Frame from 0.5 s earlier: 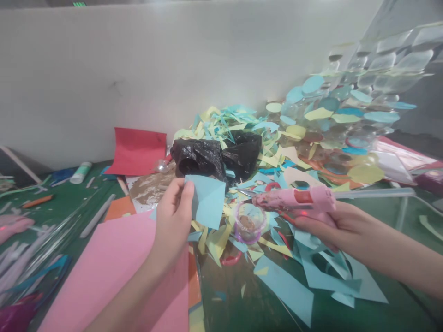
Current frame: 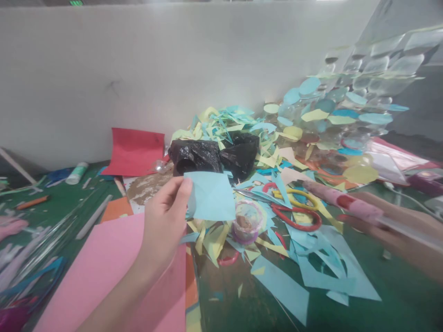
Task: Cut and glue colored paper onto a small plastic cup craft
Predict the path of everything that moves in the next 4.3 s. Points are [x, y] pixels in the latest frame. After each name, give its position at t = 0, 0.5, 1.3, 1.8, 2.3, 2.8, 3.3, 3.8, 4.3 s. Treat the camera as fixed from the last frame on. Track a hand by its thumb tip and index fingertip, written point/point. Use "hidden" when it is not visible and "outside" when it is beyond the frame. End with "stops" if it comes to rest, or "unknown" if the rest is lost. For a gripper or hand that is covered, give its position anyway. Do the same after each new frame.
light blue paper piece: [210, 196] [243, 194] [248, 212] [248, 214] [236, 215] [226, 218] [226, 216] [243, 213] [243, 213]
pink hot glue gun: hidden [328, 217] [384, 234] stops
left hand: [190, 180]/[194, 193] [218, 196]/[209, 200] [224, 208]/[213, 227] [223, 207]/[213, 225] [202, 189]/[194, 212] [196, 188]/[190, 208] [188, 184]/[186, 202] [184, 181]/[183, 198] [215, 191]/[204, 188]

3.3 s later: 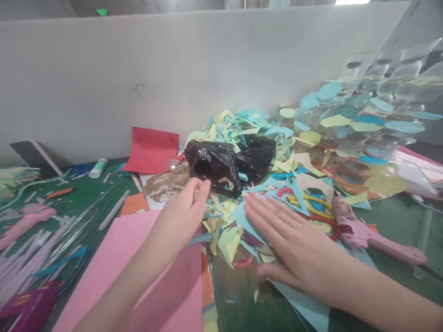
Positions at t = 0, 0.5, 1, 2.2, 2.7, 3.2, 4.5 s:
light blue paper piece: [244, 218] [260, 216] [260, 216] [240, 202] [246, 208] [238, 202] [238, 200]
red and yellow handled scissors: [308, 208] [308, 208] [308, 208] [292, 206] [292, 206] stops
left hand: [209, 183]/[204, 201] [203, 180]/[201, 196] [236, 192]/[221, 188] [244, 192]/[224, 189] [253, 196]/[231, 192] [247, 192]/[228, 190] [246, 192]/[229, 188]
right hand: [254, 268]/[248, 204] [264, 274]/[269, 192] [330, 245]/[342, 164] [306, 215]/[313, 220] [307, 202]/[312, 212] [305, 197]/[304, 189] [308, 201]/[310, 199]

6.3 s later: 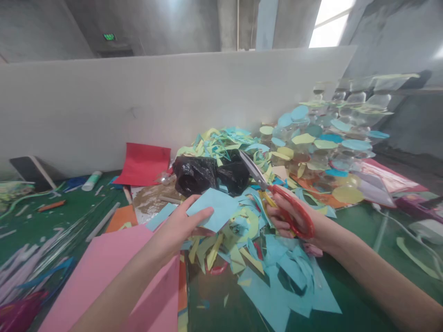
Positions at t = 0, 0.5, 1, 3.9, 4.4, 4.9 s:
light blue paper piece: [215, 208] [214, 202] [212, 198] [213, 205] [215, 206] [217, 208]
red and yellow handled scissors: [271, 193] [268, 207] [265, 222] hidden [266, 227] [264, 224]
left hand: [214, 207]/[210, 200] [213, 205]/[207, 193] [215, 201]/[210, 194] [214, 206]/[212, 211] [218, 208]/[217, 205] [221, 210]/[219, 208]

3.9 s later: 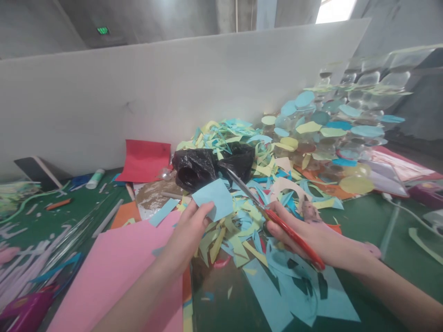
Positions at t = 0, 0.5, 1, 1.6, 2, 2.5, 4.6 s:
light blue paper piece: [214, 199] [216, 200] [218, 202] [219, 203] [218, 202] [221, 205] [217, 202]
left hand: [214, 201]/[213, 205] [218, 203]/[218, 199] [221, 204]/[220, 202] [220, 205]/[220, 200] [217, 202]/[215, 197] [220, 204]/[220, 198] [218, 202]/[218, 202]

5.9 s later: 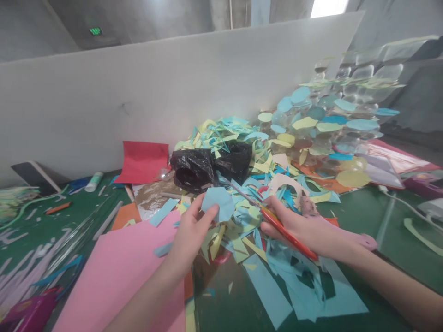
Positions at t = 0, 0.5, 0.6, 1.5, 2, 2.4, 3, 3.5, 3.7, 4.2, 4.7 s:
left hand: [219, 202]/[218, 197] [222, 203]/[218, 195] [220, 203]/[217, 195] [218, 202]/[217, 192] [219, 202]/[217, 197] [216, 201]/[216, 196] [222, 204]/[220, 196] [221, 205]/[219, 192] [217, 202]/[216, 192] [222, 204]/[217, 190] [219, 203]/[214, 189]

